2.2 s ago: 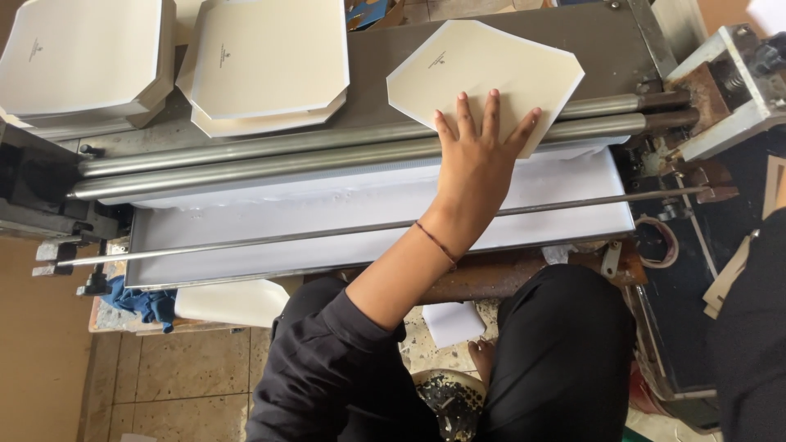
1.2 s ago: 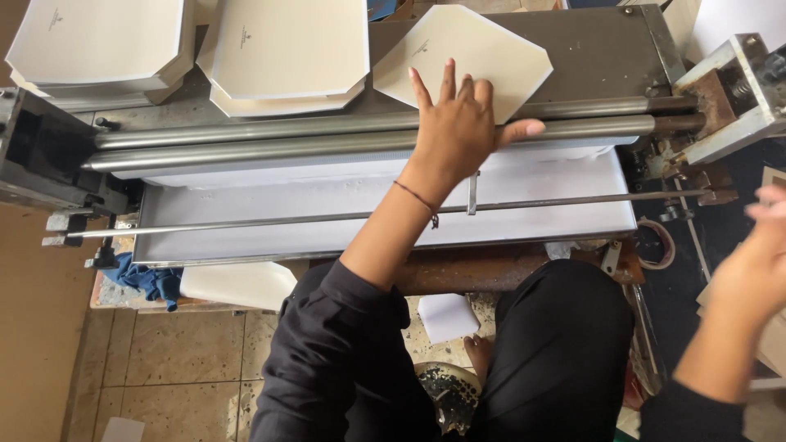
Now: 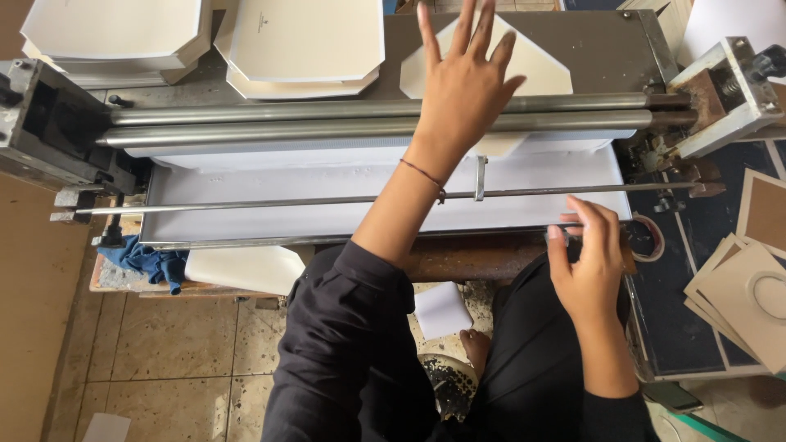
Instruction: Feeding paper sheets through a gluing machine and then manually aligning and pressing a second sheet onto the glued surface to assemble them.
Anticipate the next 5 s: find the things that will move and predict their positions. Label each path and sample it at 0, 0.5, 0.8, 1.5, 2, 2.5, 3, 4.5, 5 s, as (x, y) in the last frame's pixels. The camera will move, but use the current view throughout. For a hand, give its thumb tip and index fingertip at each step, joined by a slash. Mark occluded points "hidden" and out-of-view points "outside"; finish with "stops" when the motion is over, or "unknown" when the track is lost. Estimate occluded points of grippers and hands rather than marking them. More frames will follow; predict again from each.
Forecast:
cream octagonal paper sheet with white back: (497, 76) (503, 163) (505, 194) (605, 108) (596, 105) (595, 113) (622, 112) (716, 21) (716, 21)
cream octagonal paper sheet with white back: (306, 29) (306, 29) (306, 29) (306, 29) (313, 36) (309, 33) (376, 24) (475, 46) (471, 47)
left hand: (525, 76)/(507, 38) (543, 70)/outside (520, 76)/outside (383, 79)/(353, 23) (380, 79)/(355, 42) (366, 38)/(345, 50) (418, 33)/(430, 17) (490, 103)/(498, 84) (496, 106)/(492, 90)
right hand: (557, 227)/(568, 199) (540, 207)/(528, 191) (582, 235)/(560, 231) (630, 188)/(645, 193) (623, 189)/(641, 201) (628, 191)/(645, 203) (644, 198)/(660, 207) outside unknown

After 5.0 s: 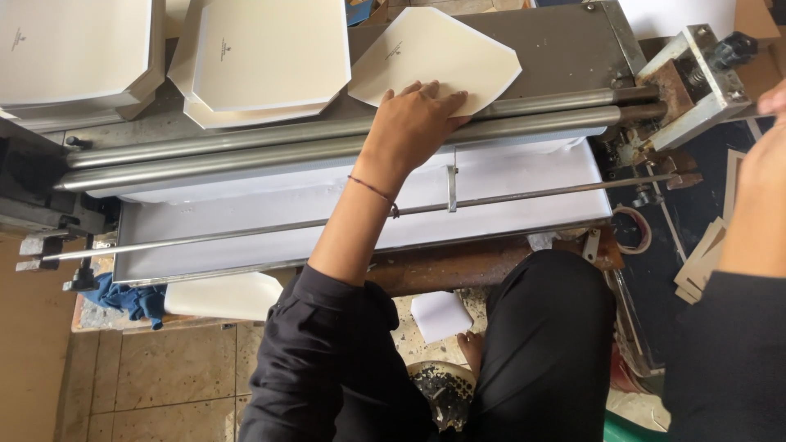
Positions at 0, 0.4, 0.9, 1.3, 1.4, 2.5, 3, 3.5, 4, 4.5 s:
cream octagonal paper sheet with white back: (435, 59) (429, 63) (418, 56) (422, 58) (420, 57) (420, 62) (436, 81) (466, 154) (473, 203) (529, 254)
left hand: (465, 117)/(460, 100) (472, 113)/(444, 88) (464, 98)/(433, 98) (466, 98)/(433, 93) (467, 99)/(432, 91) (467, 102)/(435, 81) (474, 89)/(417, 117) (451, 65)/(448, 56) (362, 64)/(308, 12) (346, 92)/(330, 55)

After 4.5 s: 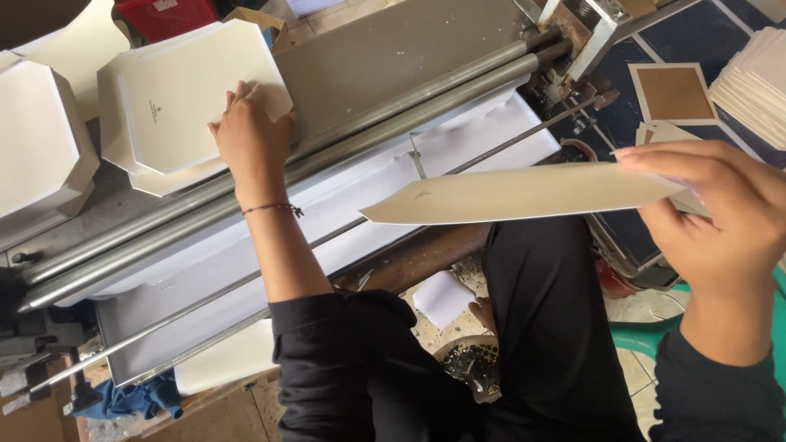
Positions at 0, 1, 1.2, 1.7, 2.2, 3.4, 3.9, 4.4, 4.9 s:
cream octagonal paper sheet with white back: (528, 194) outside outside hidden hidden hidden hidden hidden hidden
cream octagonal paper sheet with white back: (203, 96) (262, 62) (267, 52) (227, 73) (213, 88) (357, 63) (394, 105) (433, 167) (514, 151)
left hand: (292, 119)/(264, 88) (257, 92)/(246, 80) (247, 92)/(251, 114) (227, 117)/(238, 124) (243, 104)/(245, 103) (404, 89)/(352, 45) (343, 85)/(312, 49) (288, 118)/(275, 120) (272, 113)/(272, 118)
right hand: (650, 147)/(633, 153) outside outside (590, 19)/(569, 50) (451, 208)/(439, 173) (460, 204)/(442, 190) (460, 187)/(457, 168) (485, 202)/(469, 191) (611, 156)/(612, 155)

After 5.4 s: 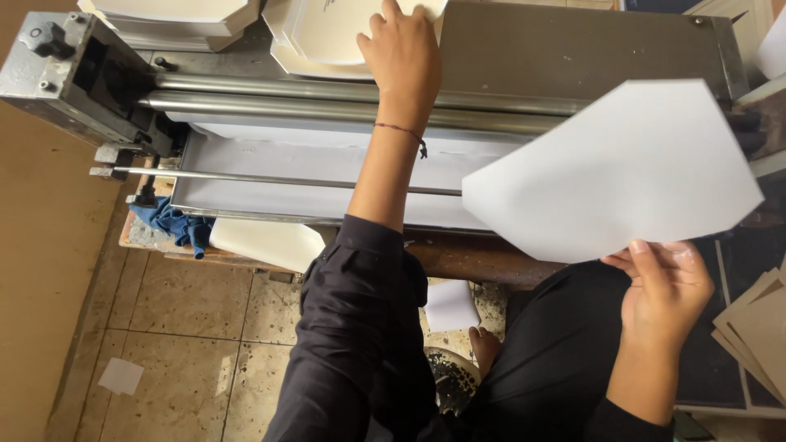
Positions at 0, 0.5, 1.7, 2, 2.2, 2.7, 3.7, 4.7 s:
cream octagonal paper sheet with white back: (620, 172) (660, 167) (651, 175) (651, 171) (651, 171) (652, 174) hidden hidden
cream octagonal paper sheet with white back: (368, 17) (507, 36) (508, 36) (508, 37) (508, 37) (516, 37) (538, 29) (563, 81)
left hand: (412, 31)/(421, 31) (525, 79)/(514, 68) (529, 85)/(504, 68) (529, 87)/(504, 67) (530, 86)/(502, 69) (532, 86)/(508, 67) (546, 85)/(513, 85) (555, 78)/(526, 53)
right hand: (638, 243)/(648, 252) (651, 246)/(667, 259) (649, 247)/(668, 255) (649, 248)/(665, 254) (649, 247)/(666, 254) (651, 250)/(667, 260) unknown

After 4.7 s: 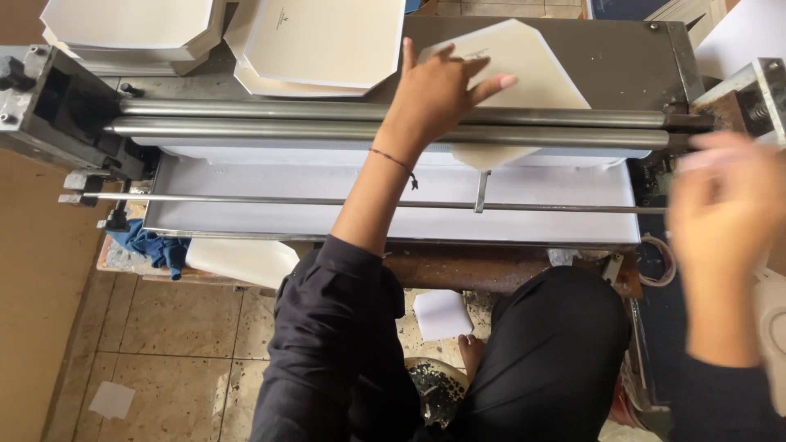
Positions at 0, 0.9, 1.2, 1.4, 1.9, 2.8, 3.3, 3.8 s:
cream octagonal paper sheet with white back: (504, 91) (556, 198) (630, 157) (632, 142) (647, 158) (662, 159) (655, 161) (571, 168)
cream octagonal paper sheet with white back: (324, 32) (324, 32) (316, 23) (309, 26) stops
left hand: (508, 86)/(484, 63) (392, 80)/(380, 59) (391, 46)/(374, 55) (380, 61)/(363, 64) (390, 72)/(348, 63) (365, 57)/(354, 65) (349, 57)/(345, 62) (358, 64)/(352, 67)

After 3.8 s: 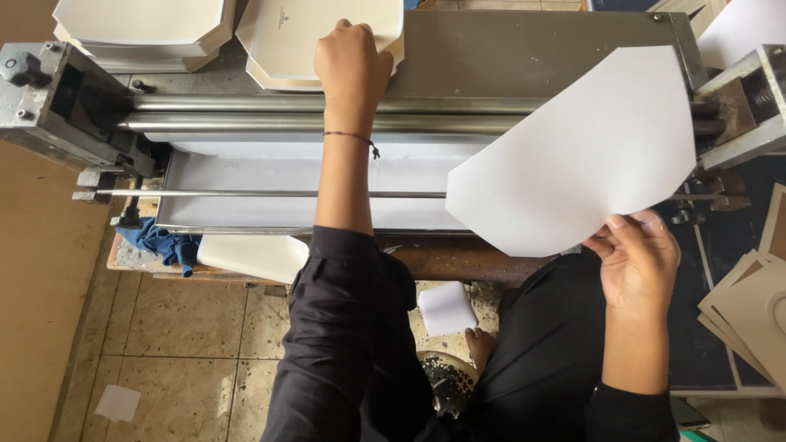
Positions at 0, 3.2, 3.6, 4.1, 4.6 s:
cream octagonal paper sheet with white back: (324, 25) (336, 14) (469, 24) (496, 54) (515, 118)
left hand: (371, 57)/(366, 60) outside/(375, 12) (495, 68)/(493, 26) (512, 83)/(492, 47) (433, 46)/(409, 4)

